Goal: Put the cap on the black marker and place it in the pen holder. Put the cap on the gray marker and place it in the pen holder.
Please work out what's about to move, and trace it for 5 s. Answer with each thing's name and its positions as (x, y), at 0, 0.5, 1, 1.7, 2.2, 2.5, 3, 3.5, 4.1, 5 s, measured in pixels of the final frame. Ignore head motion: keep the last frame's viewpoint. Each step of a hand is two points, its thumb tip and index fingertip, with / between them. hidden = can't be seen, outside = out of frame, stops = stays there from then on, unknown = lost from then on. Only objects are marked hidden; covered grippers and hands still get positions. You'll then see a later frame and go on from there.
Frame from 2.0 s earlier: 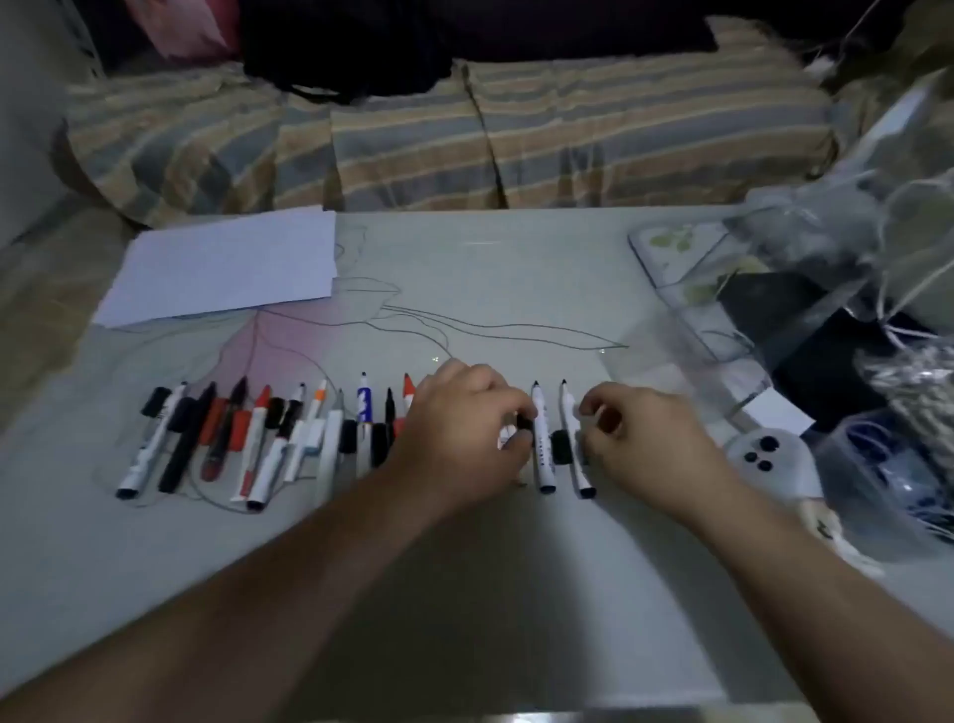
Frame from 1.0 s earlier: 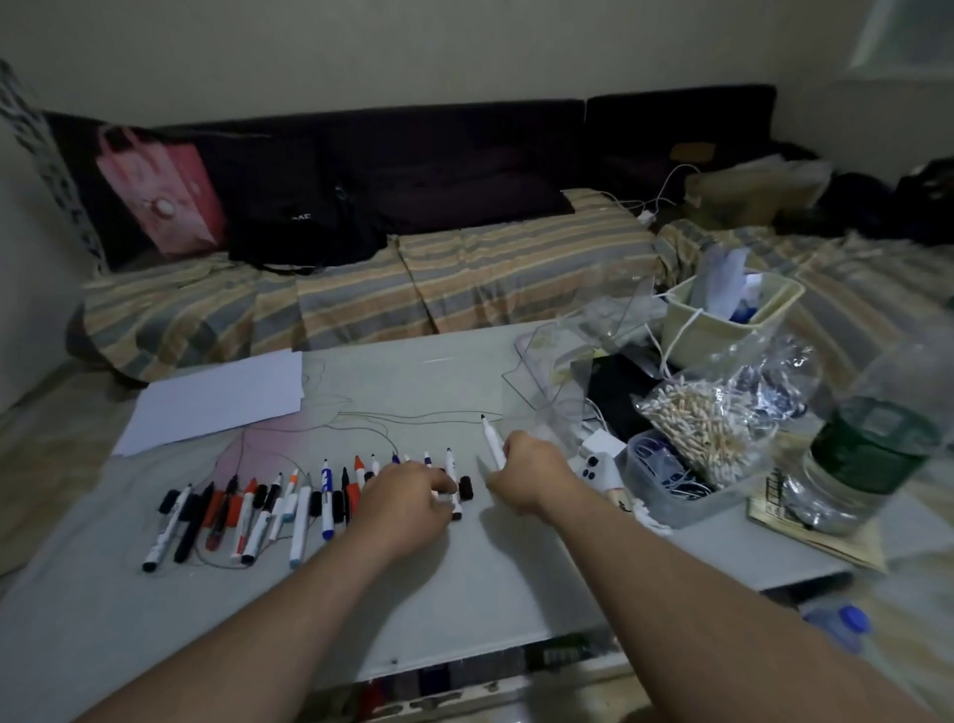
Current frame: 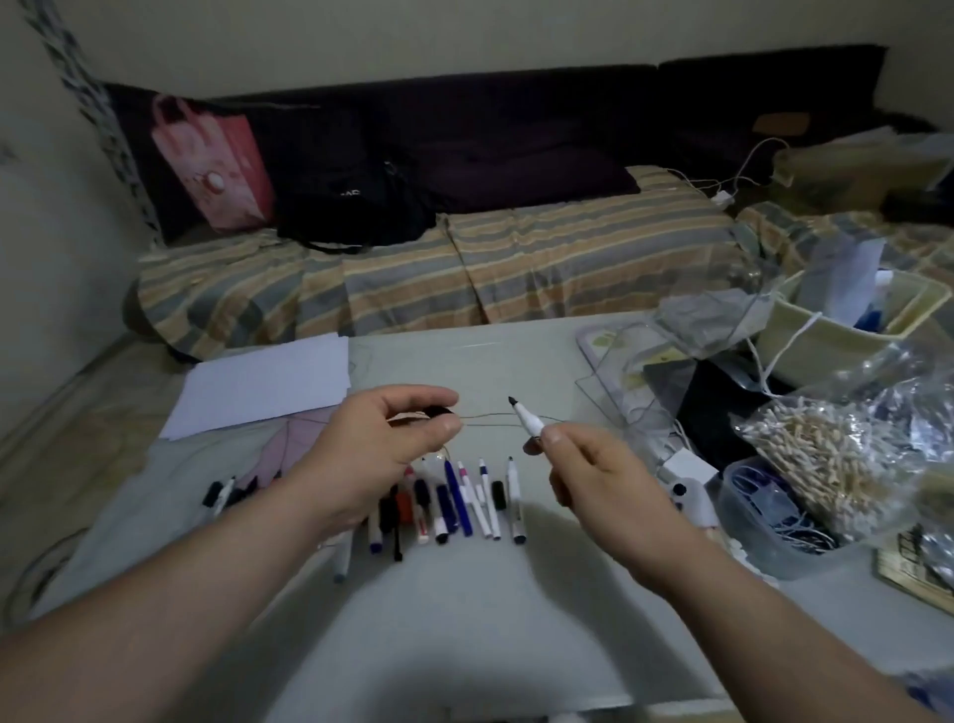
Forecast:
white marker with black tip: (534, 425) (468, 410) (456, 420) (427, 431) (446, 432) (458, 423) (621, 342) (615, 405) (606, 460) (606, 460)
black marker cap: (437, 411) (387, 403) (391, 402) (390, 418) (415, 419) (437, 400) (627, 320) (619, 379) hidden hidden
white marker with gray tip: (516, 501) (516, 501) (516, 501) (516, 501) (516, 501) (516, 501) (516, 501) (516, 501) (516, 501) (537, 452)
dark gray marker cap: (498, 495) (498, 495) (498, 495) (498, 495) (498, 495) (498, 495) (498, 495) (498, 495) (498, 495) (487, 451)
left hand: (455, 424)/(458, 403) (388, 423)/(391, 390) (390, 414)/(398, 391) (377, 414)/(405, 415) (400, 407)/(416, 408) (424, 392)/(442, 396) (504, 464)/(521, 446) (489, 483)/(510, 488) (473, 468)/(494, 448) (499, 468)/(490, 447)
right hand: (549, 427)/(527, 455) (472, 415)/(459, 423) (465, 421)/(457, 424) (425, 429)/(417, 438) (440, 429)/(463, 454) (454, 421)/(436, 421) (616, 337)/(618, 324) (612, 397)/(613, 363) (516, 522)/(497, 509) (543, 497)/(526, 451)

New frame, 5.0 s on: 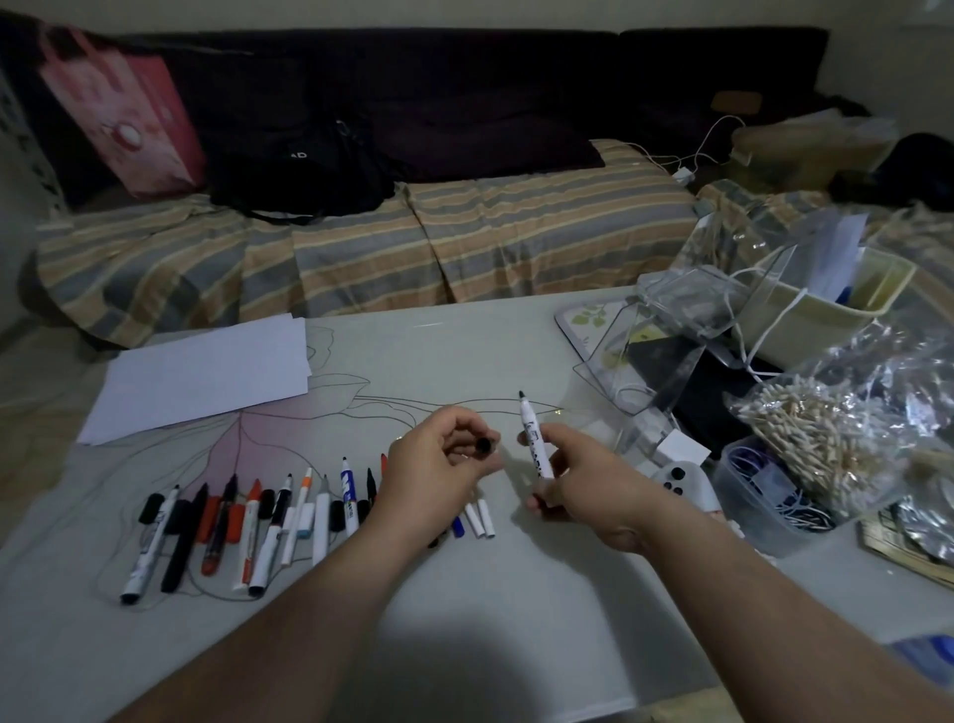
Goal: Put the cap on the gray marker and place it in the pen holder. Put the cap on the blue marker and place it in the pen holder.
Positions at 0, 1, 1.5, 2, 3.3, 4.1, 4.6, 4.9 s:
white marker with gray tip: (537, 444) (509, 436) (512, 432) (629, 355) (585, 428) stops
dark gray marker cap: (483, 446) (480, 432) (482, 423) (667, 306) (580, 392) stops
thin white marker with blue band: (483, 511) (483, 511) (483, 511) (483, 511) (475, 466) (525, 439) (471, 401) (480, 395)
small white marker cap: hidden hidden hidden hidden hidden (467, 452) (416, 404) (427, 410)
left hand: (499, 464)/(489, 442) (478, 433)/(495, 425) (494, 422)/(494, 405) (477, 471)/(493, 465) (455, 461)/(460, 455) (477, 457)/(482, 443) (420, 411)/(423, 402) (421, 419)/(426, 413)
right hand: (544, 492)/(523, 442) (500, 435)/(526, 451) (505, 433)/(495, 420) (649, 326)/(695, 268) (491, 488)/(492, 476) (531, 439)/(541, 470) (470, 405)/(457, 394) (480, 397)/(469, 389)

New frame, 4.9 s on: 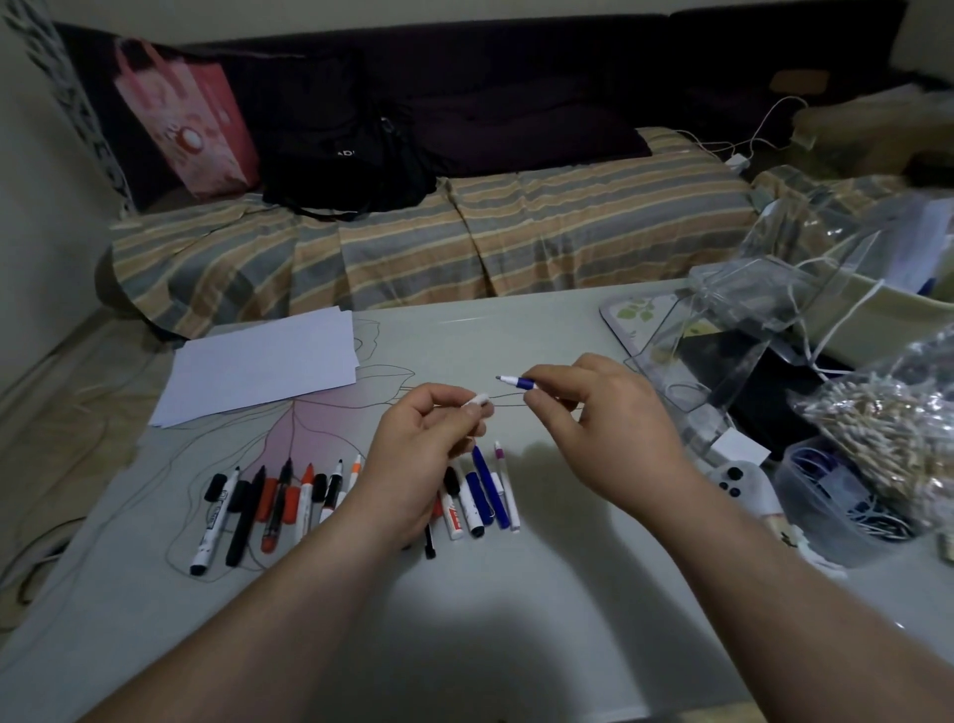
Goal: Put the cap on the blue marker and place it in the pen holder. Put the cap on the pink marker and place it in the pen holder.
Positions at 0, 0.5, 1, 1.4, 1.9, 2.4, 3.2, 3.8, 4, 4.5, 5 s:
thin white marker with blue band: (534, 386) (552, 398) (535, 413) (534, 417) (561, 404) (672, 390) (660, 402) stops
small white marker cap: (477, 401) (457, 394) (484, 415) (502, 418) (528, 398) (662, 363) (663, 374) stops
thin white marker with pink band: (507, 486) (507, 486) (507, 486) (507, 486) (507, 486) (507, 486) (547, 463) (559, 389) (536, 384) (535, 394) (524, 409)
small white marker cap: hidden hidden hidden hidden hidden hidden (505, 482) (467, 394) (462, 389) (483, 393) (501, 405)
left hand: (472, 409)/(477, 404) (473, 396)/(466, 396) (485, 419)/(494, 401) (502, 417)/(506, 403) (533, 400)/(535, 381) (485, 444)/(497, 444) (517, 486)/(507, 467) (474, 397)/(474, 386) (465, 395)/(471, 378) (475, 395)/(483, 387) (493, 404)/(502, 395)
right hand: (533, 389)/(521, 380) (553, 396)/(540, 402) (530, 405)/(522, 403) (530, 419)/(521, 410) (539, 398)/(542, 393) (661, 382)/(657, 358) (544, 494)/(549, 491) (569, 398)/(556, 414) (544, 384)/(538, 392) (538, 394)/(535, 393) (521, 405)/(516, 403)

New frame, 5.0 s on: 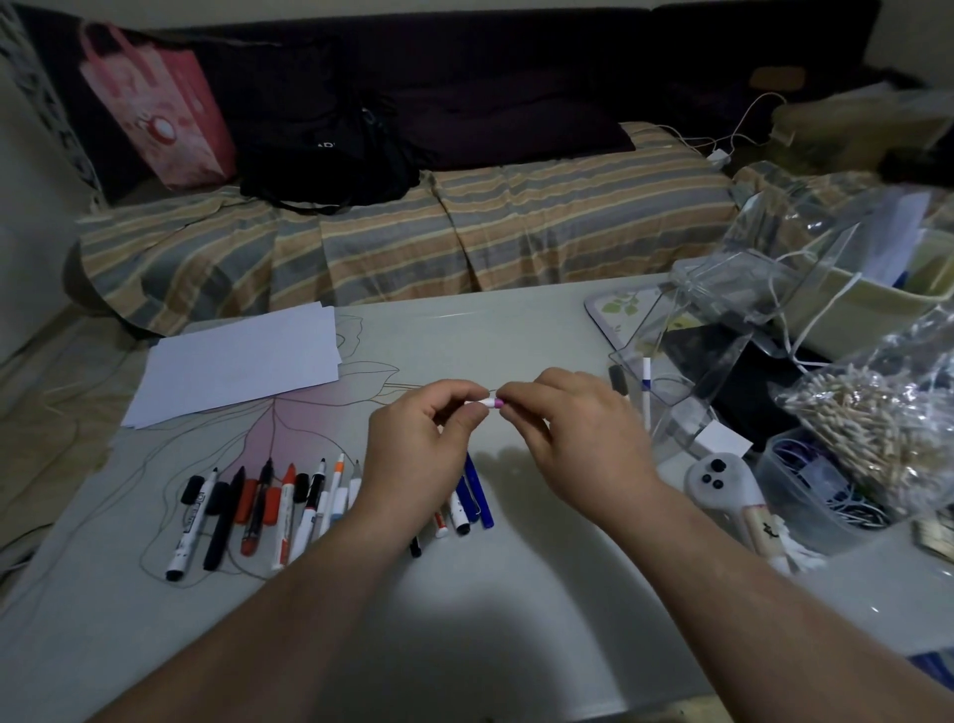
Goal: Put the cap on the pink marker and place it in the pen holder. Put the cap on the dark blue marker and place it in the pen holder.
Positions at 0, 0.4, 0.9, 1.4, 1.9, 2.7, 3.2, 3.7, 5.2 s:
thin white marker with pink band: (508, 404) (506, 413) (647, 343) (646, 401) (627, 411) stops
small white marker cap: (486, 401) (489, 410) (657, 293) (639, 341) (624, 381) stops
dark blue marker: (479, 492) (479, 492) (479, 492) (479, 492) (479, 492) (502, 482) (495, 449) (497, 453) (506, 412)
dark blue marker cap: (467, 501) (467, 501) (467, 501) (467, 501) (467, 501) (497, 500) (498, 472) (451, 440) (461, 413)
left hand: (478, 400)/(487, 390) (480, 405)/(491, 404) (521, 417)/(532, 409) (558, 530)/(568, 527) (423, 430)/(435, 424) (497, 498)/(500, 478) (515, 477)/(508, 472) (442, 444)/(475, 427) (436, 391)/(442, 406)
right hand: (506, 400)/(501, 398) (502, 405)/(496, 407) (640, 321)/(634, 319) (669, 389)/(635, 379) (491, 510)/(469, 497) (524, 521)/(526, 501) (512, 489)/(522, 496) (537, 470)/(526, 469) (494, 417)/(495, 409)

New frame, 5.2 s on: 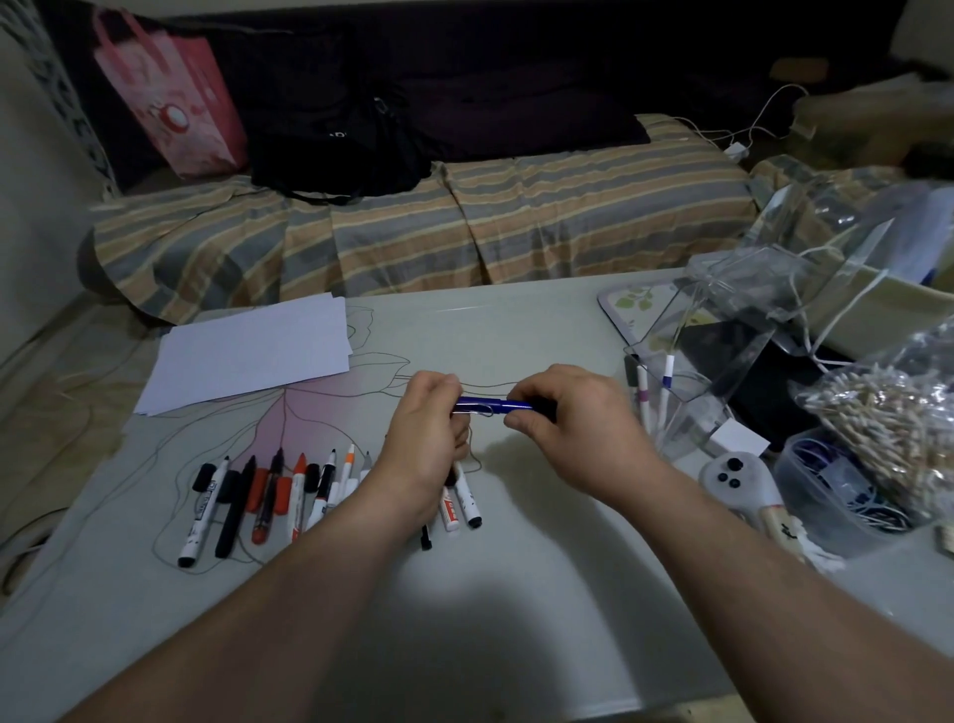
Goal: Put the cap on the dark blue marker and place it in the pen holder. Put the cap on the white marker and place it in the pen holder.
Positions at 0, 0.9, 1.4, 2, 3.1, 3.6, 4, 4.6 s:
dark blue marker: (525, 405) (676, 334) (669, 389) (665, 405) stops
dark blue marker cap: (477, 405) (704, 300) (667, 355) (670, 367) stops
white marker with black end: (467, 499) (467, 499) (467, 499) (467, 499) (523, 474) (540, 419) (555, 390) (547, 386)
black marker cap: (448, 472) (448, 472) (448, 472) (448, 472) hidden (480, 422) (466, 413) (467, 387)
left hand: (449, 383)/(455, 399) (586, 435)/(610, 397) (580, 483)/(599, 479) (410, 436)/(456, 424) (476, 476)/(463, 455) (492, 434)/(496, 425) (479, 422)/(484, 401) (468, 400)/(476, 382)
right hand: (509, 411)/(509, 403) (680, 317)/(682, 315) (660, 370)/(664, 358) (558, 415)/(546, 404) (534, 489)/(546, 481) (547, 445)/(533, 431) (556, 404)/(554, 414) (532, 394)/(532, 376)

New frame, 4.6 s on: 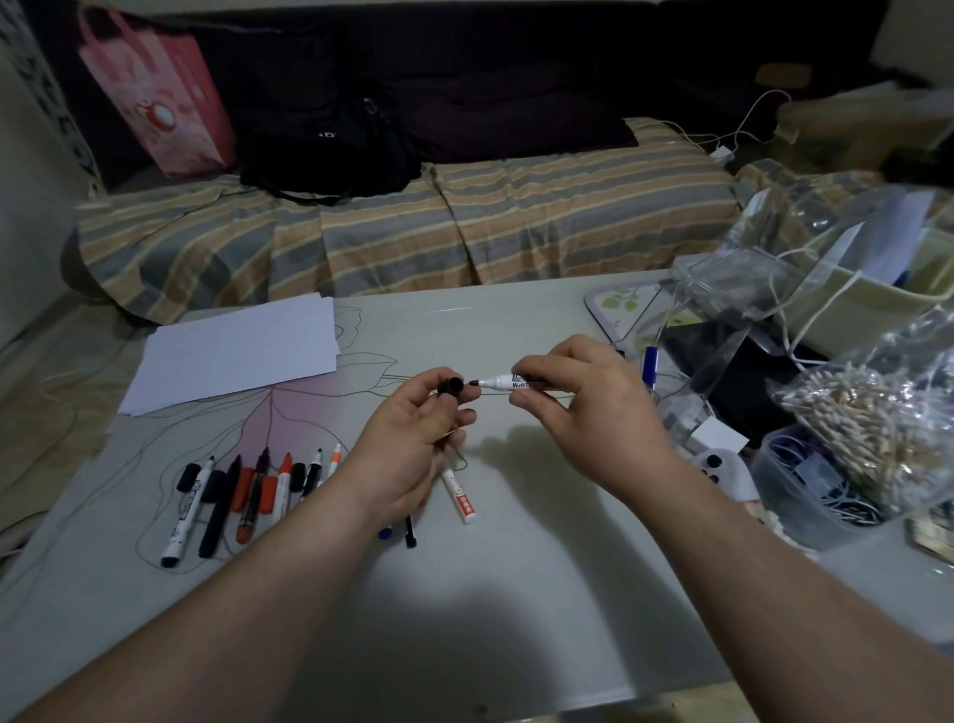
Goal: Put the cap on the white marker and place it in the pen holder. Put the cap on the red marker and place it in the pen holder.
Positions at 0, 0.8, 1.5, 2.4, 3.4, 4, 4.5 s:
white marker with black end: (522, 383) (505, 406) (529, 413) hidden (629, 408) hidden hidden
black marker cap: (450, 386) (464, 407) (489, 403) (624, 358) stops
white marker with red tip: (459, 496) (459, 496) (459, 496) (459, 496) (490, 439) (477, 401) (484, 410)
red marker cap: (413, 489) (413, 489) (413, 489) (413, 489) (431, 474) (426, 413) (432, 407)
left hand: (452, 399)/(459, 381) (466, 413)/(475, 397) (516, 406)/(514, 396) (390, 444)/(447, 423) (435, 489)/(441, 458) (432, 428)/(433, 406) (434, 413)/(446, 389)
right hand: (514, 392)/(514, 375) (494, 410)/(499, 398) (507, 415)/(508, 409) (605, 347)/(605, 329) (514, 468)/(516, 449) (506, 399)/(506, 392) (500, 405)/(502, 398)

